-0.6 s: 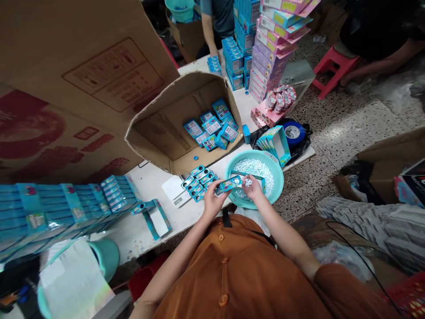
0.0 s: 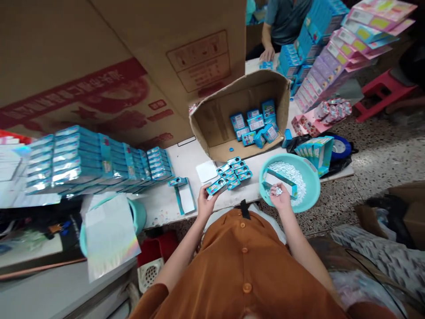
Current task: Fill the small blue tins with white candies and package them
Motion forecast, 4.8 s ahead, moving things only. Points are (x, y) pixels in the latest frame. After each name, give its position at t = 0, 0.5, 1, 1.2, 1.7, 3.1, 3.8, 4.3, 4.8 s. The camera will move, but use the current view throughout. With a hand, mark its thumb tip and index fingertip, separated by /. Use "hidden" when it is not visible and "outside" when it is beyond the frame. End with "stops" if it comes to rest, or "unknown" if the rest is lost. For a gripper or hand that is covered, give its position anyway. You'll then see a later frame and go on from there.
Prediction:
small blue candy tin: (216, 186) (192, 174) (199, 169) (199, 170) (199, 170) (244, 187) (290, 187) (290, 183) (285, 179)
handful of white candies: (277, 191) (267, 211) (266, 225) (266, 227) (262, 224) (272, 199) (288, 186) (288, 186) hidden
left hand: (220, 192)/(212, 187) (196, 179)/(190, 175) (202, 173)/(199, 168) (201, 175)/(197, 167) (194, 188)/(187, 176) (240, 191)/(246, 181) (280, 187)/(295, 185) (278, 185)/(294, 181) (277, 182)/(285, 174)
right hand: (279, 183)/(279, 185) (269, 204)/(269, 205) (269, 218)/(270, 219) (269, 220)/(270, 221) (264, 215)/(265, 218) (276, 194)/(276, 192) (290, 180)/(289, 177) (288, 179)/(290, 178) unknown

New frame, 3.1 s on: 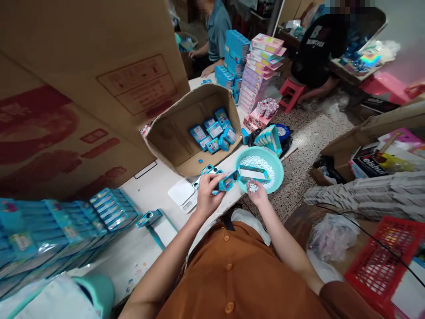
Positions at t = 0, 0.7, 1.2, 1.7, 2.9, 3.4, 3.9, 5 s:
small blue candy tin: (227, 182) (262, 169) (261, 166) (256, 164) (176, 190) (176, 189) (176, 189) (149, 224)
handful of white candies: (253, 187) (261, 172) (261, 172) hidden (268, 171) (265, 171) (267, 172) (258, 192)
left hand: (224, 188)/(227, 175) (255, 173)/(265, 166) (253, 172)/(263, 164) (252, 170)/(254, 161) (181, 192)/(170, 190) (176, 208)/(162, 208) (173, 203)/(164, 203) (148, 233)/(149, 223)
right hand: (254, 181)/(254, 180) (260, 166)/(259, 164) (259, 166)/(259, 164) unknown

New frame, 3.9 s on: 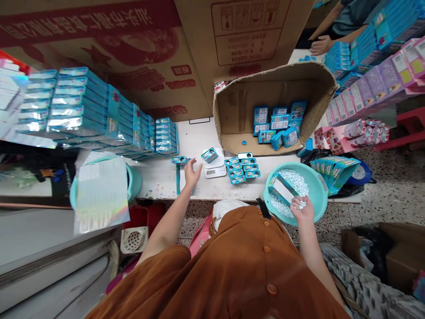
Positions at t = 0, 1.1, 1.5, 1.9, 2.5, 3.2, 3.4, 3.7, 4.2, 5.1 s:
small blue candy tin: (210, 155) (179, 167) stops
small blue candy tin: (238, 180) (238, 180) (238, 180) (238, 180) (236, 180) (238, 194) (238, 194) (224, 193) (211, 156) (209, 157)
handful of white candies: (301, 205) (277, 216) (272, 220) (271, 219) (278, 217) (281, 223) (282, 225) (281, 226) (280, 229) (276, 227)
left hand: (201, 165)/(195, 159) (173, 172)/(177, 166) (174, 171)/(177, 164) (180, 169)/(179, 156) (230, 184)/(233, 184) (234, 206)/(234, 200) (233, 198)/(235, 200) (222, 194)/(225, 189) (213, 159)/(214, 152) (201, 167)/(196, 153)
right hand: (304, 195)/(305, 202) (280, 207)/(281, 214) (275, 212)/(276, 218) (275, 210)/(275, 217) (282, 209)/(281, 216) (284, 215)/(285, 221) (284, 216)/(285, 222) (285, 218)/(285, 224) (284, 221)/(284, 228) (281, 219)/(281, 225)

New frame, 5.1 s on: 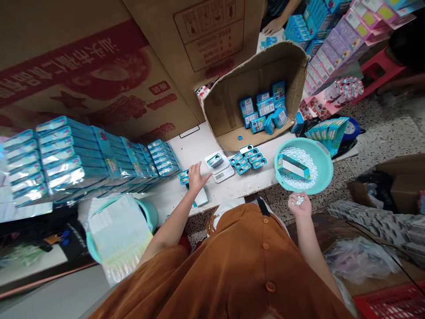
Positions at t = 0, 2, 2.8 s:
small blue candy tin: (215, 161) (310, 166) (291, 156)
handful of white candies: (299, 200) hidden (308, 163)
left hand: (211, 173)/(202, 162) (303, 169)/(316, 165) (293, 162)/(287, 154)

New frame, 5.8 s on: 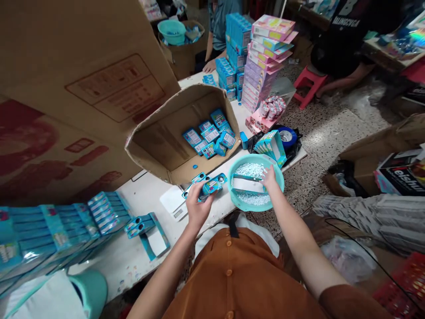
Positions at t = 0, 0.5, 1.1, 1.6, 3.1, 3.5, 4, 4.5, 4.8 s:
small blue candy tin: (214, 184) (247, 180) (251, 182) (221, 186) (160, 205) (160, 205) (159, 207) (165, 226) (170, 231)
left hand: (214, 191)/(209, 182) (243, 187)/(246, 176) (247, 188)/(250, 179) (224, 192)/(214, 186) (156, 219)/(142, 211) (150, 224)/(138, 219) (165, 210)/(157, 205) (163, 234)/(161, 224) (169, 238)/(172, 227)
right hand: (272, 165)/(264, 166) (264, 174)/(255, 173) (258, 177)/(254, 173) (266, 173)/(262, 172) (268, 223)/(263, 221) (268, 228)/(264, 225) (261, 220)/(258, 219) (198, 200)/(190, 202) (195, 203)/(190, 204)

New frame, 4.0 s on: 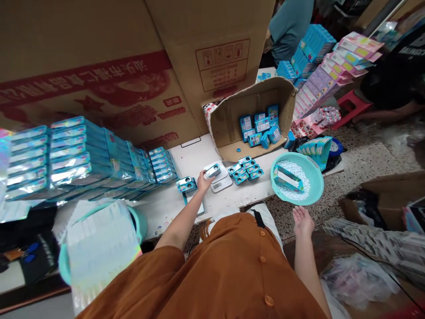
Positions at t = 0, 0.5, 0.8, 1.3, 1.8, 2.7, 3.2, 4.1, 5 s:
small blue candy tin: (212, 172) (246, 180) (248, 185) (246, 184) (212, 174) (213, 168) (214, 168) (212, 169) (242, 188)
left hand: (213, 177)/(206, 171) (236, 189)/(238, 179) (239, 193)/(246, 185) (238, 191)/(242, 182) (208, 176)/(200, 167) (213, 174)/(209, 165) (210, 192)/(202, 182) (215, 175)/(205, 165) (233, 192)/(244, 185)
right hand: (304, 209)/(299, 207) (255, 174)/(249, 173) (251, 176)/(249, 175) (251, 177)/(250, 177) (253, 178)/(253, 177) (256, 181)/(255, 180) (254, 181)/(253, 180) unknown

